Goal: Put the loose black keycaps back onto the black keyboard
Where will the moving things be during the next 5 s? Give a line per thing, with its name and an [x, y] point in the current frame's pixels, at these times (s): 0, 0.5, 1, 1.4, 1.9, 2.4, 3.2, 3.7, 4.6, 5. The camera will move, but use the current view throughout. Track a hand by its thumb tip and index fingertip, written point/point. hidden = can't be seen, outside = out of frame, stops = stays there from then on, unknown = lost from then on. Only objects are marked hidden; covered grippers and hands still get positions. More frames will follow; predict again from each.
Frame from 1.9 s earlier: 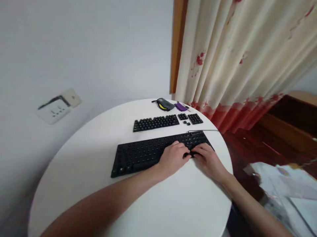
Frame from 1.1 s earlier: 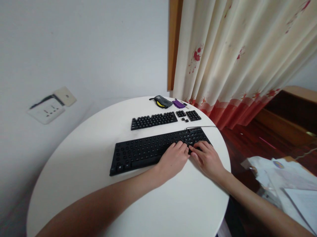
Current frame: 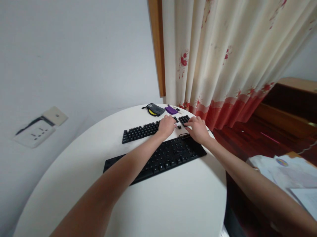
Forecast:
small black keycap: [176, 125] [176, 127] [181, 150] [183, 154] [184, 154] [184, 154] [184, 156] hidden hidden hidden
small black keycap: [179, 127] [179, 128] [185, 146] [187, 156] [186, 157] [187, 158] [188, 158] [187, 158] [184, 159] [185, 159]
left hand: [177, 126]/[176, 124] [176, 128]/[176, 128] [182, 153]/[183, 147] [183, 156]/[185, 153] [183, 156]/[185, 155] [182, 159]/[183, 155] [178, 160]/[185, 161] [179, 160]/[185, 161] [180, 160]/[184, 162] [177, 151]/[184, 149]
right hand: [186, 127]/[184, 126] [179, 128]/[179, 128] [188, 147]/[186, 144] [190, 157]/[189, 156] [190, 158]/[187, 160] [189, 160]/[187, 160] [192, 158]/[189, 159] [191, 159]/[188, 161] [189, 161]/[184, 159] [198, 146]/[193, 143]

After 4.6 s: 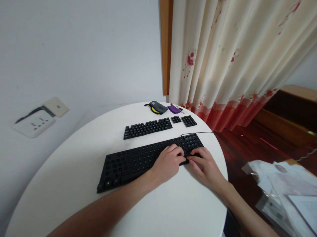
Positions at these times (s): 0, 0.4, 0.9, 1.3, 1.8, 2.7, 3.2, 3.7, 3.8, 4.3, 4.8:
wide black keycap: [189, 125] [189, 125] [191, 124] [190, 126] [194, 133] [199, 155] [199, 155] [199, 156] [199, 157] [199, 157] hidden
small black keycap: hidden [194, 125] [195, 123] [194, 126] [197, 125] [205, 149] [203, 152] [203, 150] [203, 151] [204, 152] hidden
left hand: [182, 159]/[186, 162] [180, 150]/[187, 149] [188, 125]/[189, 124] [190, 127]/[190, 127] [193, 135]/[195, 135] [198, 156]/[200, 157] [199, 156]/[198, 159] [200, 157]/[198, 158] [200, 157]/[198, 158] [198, 158]/[197, 159] [197, 158]/[199, 155]
right hand: [192, 161]/[187, 159] [202, 147]/[197, 144] [196, 124]/[192, 123] [195, 127]/[193, 127] [197, 126]/[196, 126] [207, 152]/[205, 150] [206, 154]/[202, 156] [206, 154]/[203, 156] [206, 154]/[203, 156] [205, 155]/[202, 156] [205, 129]/[204, 128]

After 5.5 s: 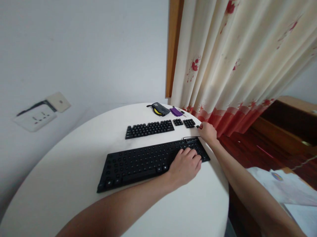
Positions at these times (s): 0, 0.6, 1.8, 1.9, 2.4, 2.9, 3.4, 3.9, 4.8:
tall black keycap: [198, 126] [208, 152] [208, 156] [207, 156] stops
left hand: [201, 162]/[199, 161] [200, 163]/[201, 160] [199, 162]/[199, 159] [197, 162]/[199, 160] [197, 161]/[199, 160] [195, 161]/[197, 162] [195, 160]/[198, 161] [196, 160]/[198, 162] [177, 135]/[180, 135]
right hand: [200, 129]/[200, 128] [211, 154]/[209, 152] [210, 157]/[207, 155] [212, 159]/[206, 155] [213, 161]/[204, 155] [214, 161]/[204, 154] [214, 161]/[204, 153] [216, 161]/[206, 156] [211, 159]/[207, 156]

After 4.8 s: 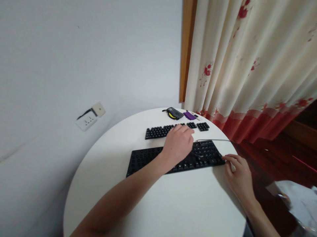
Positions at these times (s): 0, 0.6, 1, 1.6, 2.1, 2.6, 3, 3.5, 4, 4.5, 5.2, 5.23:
long black Shift keycap: [149, 138] [149, 138] [149, 138] [148, 139] [148, 141] [139, 152] [132, 166] [133, 171] [132, 173] stops
small black keycap: hidden hidden [152, 137] [152, 138] [152, 142] [149, 149] [147, 157] [147, 157] [139, 169] stops
left hand: [190, 135]/[193, 135] [133, 133]/[133, 133] [137, 135]/[137, 137] [141, 142]/[147, 137] [147, 144]/[148, 143] [136, 153]/[141, 150] [127, 168]/[135, 165] [128, 176]/[137, 171] [129, 178]/[133, 174] [133, 175]/[133, 173] [133, 174]/[139, 161] [133, 174]/[140, 159]
right hand: [226, 161]/[222, 158] [218, 157]/[215, 152] [167, 140]/[163, 139] [154, 139]/[153, 140] [152, 144]/[152, 145] [149, 150]/[148, 149] [147, 158]/[145, 158] [148, 158]/[146, 157] [140, 171]/[138, 172] [139, 175]/[139, 177] stops

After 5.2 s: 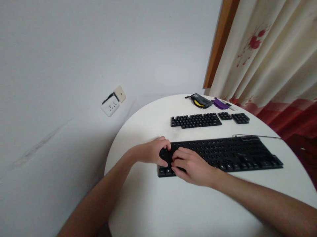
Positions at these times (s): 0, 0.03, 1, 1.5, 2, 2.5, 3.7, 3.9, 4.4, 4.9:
left hand: [165, 166]/[170, 152] [165, 166]/[171, 149] [164, 171]/[175, 141] [165, 167]/[175, 141] [172, 164]/[182, 139] [172, 151]/[179, 142] [169, 165]/[179, 139] [173, 149]/[179, 138] [175, 139]/[178, 133] [181, 136]/[183, 124]
right hand: [173, 169]/[174, 171] [173, 169]/[174, 171] [172, 173]/[169, 170] [173, 170]/[167, 165] [174, 168]/[175, 171] [175, 169]/[177, 172] [178, 156]/[177, 161] [178, 156]/[178, 161] [181, 148]/[177, 149] [187, 135]/[188, 126]

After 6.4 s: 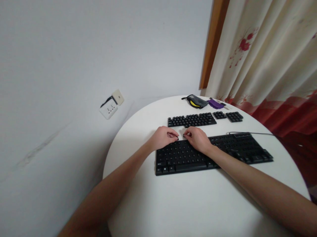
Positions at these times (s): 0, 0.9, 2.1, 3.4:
small black keycap: [177, 138] [176, 161] [174, 162] [173, 162]
small black keycap: [185, 135] [184, 136] [184, 134] [177, 160]
left hand: [178, 139]/[180, 137] [173, 163]/[177, 164] [175, 165]/[172, 161] [175, 165]/[174, 161]
right hand: [185, 135]/[185, 136] [186, 135]/[185, 136] [186, 134]/[184, 134] [180, 163]/[178, 163]

